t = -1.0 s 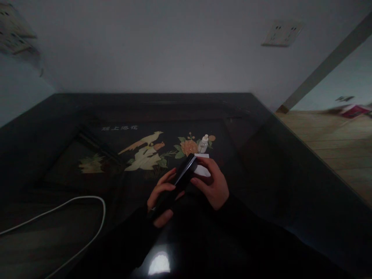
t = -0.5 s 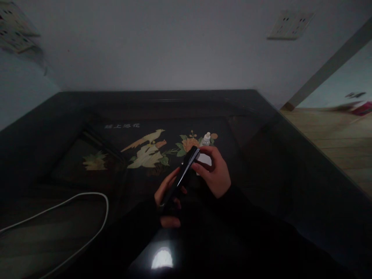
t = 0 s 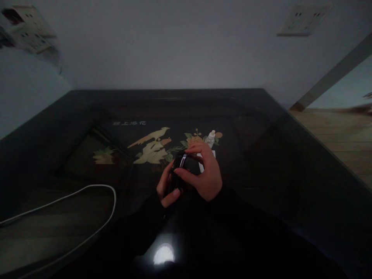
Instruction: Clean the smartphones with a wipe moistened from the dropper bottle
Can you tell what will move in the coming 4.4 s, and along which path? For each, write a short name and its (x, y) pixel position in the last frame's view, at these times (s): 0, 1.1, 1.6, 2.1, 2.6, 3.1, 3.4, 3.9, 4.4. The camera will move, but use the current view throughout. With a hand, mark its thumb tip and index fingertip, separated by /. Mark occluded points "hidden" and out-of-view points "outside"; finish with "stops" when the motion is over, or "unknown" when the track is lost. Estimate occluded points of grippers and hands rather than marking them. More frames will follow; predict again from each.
black phone case with charm: (177, 178) (150, 165) (161, 159) (165, 157) (166, 157) (158, 157) stops
black smartphone: (183, 164) (184, 152) (184, 155) (180, 153) (181, 151) (183, 140) stops
left hand: (179, 189)/(176, 161) (157, 171)/(135, 153) (157, 147)/(155, 137) (158, 154)/(153, 139) (162, 155)/(161, 135) (212, 144)/(206, 133) (211, 143)/(206, 139) stops
right hand: (176, 170)/(186, 154) (174, 170)/(191, 134) (174, 155)/(178, 137) (174, 150)/(183, 135) (172, 151)/(181, 135) (212, 126)/(218, 128) (209, 133)/(210, 133) (210, 134)/(207, 133) (208, 136)/(208, 131)

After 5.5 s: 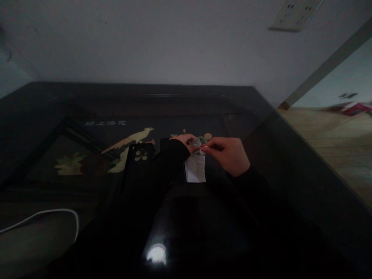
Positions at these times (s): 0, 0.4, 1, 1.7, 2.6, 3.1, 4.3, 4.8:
black phone case with charm: (138, 164) (138, 164) (138, 164) (138, 164) (138, 164) (138, 164) (138, 164) (135, 172)
white wipe: (195, 168) (195, 168) (195, 168) (195, 168) (201, 184) (203, 207) (215, 209) (204, 212)
white dropper cap with pipette: (203, 150) (213, 121) (197, 137) stops
left hand: (199, 148)/(195, 141) (199, 148)/(195, 141) (199, 148)/(194, 142) (201, 149)/(196, 141) (191, 173)/(191, 171) (194, 198)/(183, 187) (142, 176)/(144, 172) (123, 170)/(125, 162)
right hand: (202, 148)/(202, 150) (215, 120)/(214, 118) (195, 137)/(192, 133) (205, 159)/(216, 166) (203, 186)/(204, 171) (204, 207)/(201, 198) (207, 209)/(205, 207) (201, 212)/(196, 209)

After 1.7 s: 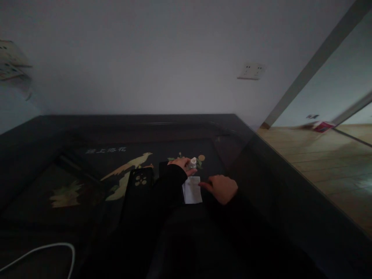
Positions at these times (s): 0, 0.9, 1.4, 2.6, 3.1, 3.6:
black phone case with charm: (138, 192) (138, 192) (138, 192) (138, 192) (134, 198) (163, 221)
white wipe: (192, 190) (198, 202) (200, 223) (212, 228) (202, 231) (218, 195)
left hand: (196, 171)/(191, 163) (188, 193)/(188, 192) (192, 216)/(182, 208) (144, 200)/(145, 197) (122, 197)/(124, 188) (157, 218)/(165, 198)
right hand: (200, 180)/(211, 186) (199, 205)/(200, 191) (202, 225)/(199, 218) (205, 227)/(203, 226) (199, 231)/(195, 229) (214, 196)/(211, 195)

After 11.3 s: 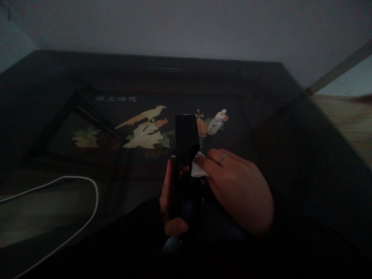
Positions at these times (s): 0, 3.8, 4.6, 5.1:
white wipe: (198, 166) (191, 168) (197, 153) (199, 161)
left hand: (187, 222)/(171, 158) (181, 165)/(193, 165) (174, 176)/(205, 179) (174, 173)/(200, 171)
right hand: (203, 167)/(197, 164) (191, 169)/(186, 168) (199, 150)/(193, 149) (201, 158)/(193, 156)

